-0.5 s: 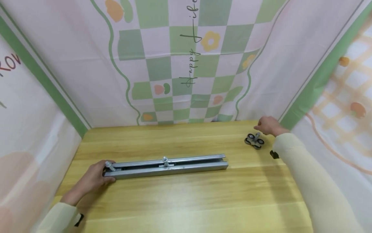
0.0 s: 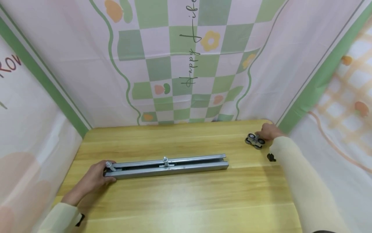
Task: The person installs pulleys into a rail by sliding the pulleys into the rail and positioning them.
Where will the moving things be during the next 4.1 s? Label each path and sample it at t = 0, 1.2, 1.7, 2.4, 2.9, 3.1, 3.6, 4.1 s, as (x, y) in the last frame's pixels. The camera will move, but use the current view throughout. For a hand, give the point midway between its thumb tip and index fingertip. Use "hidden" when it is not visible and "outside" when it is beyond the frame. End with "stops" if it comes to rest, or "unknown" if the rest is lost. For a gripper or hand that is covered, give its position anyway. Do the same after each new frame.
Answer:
four-wheeled metal pulley with bolt: (255, 140) (255, 141) (256, 142) (257, 145) (256, 147) stops
right hand: (268, 135) (266, 134) (266, 134) (268, 132) (267, 135) (266, 140) (265, 142) (264, 143)

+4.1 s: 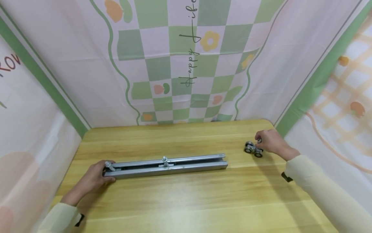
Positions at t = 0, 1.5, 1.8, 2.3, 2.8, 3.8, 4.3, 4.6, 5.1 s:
four-wheeled metal pulley with bolt: (253, 149) (253, 149) (253, 149) (249, 152) (241, 158) (233, 162) (231, 162) (229, 162) (226, 162)
right hand: (263, 143) (262, 146) (262, 147) (257, 150) (249, 155) (239, 159) (236, 160) stops

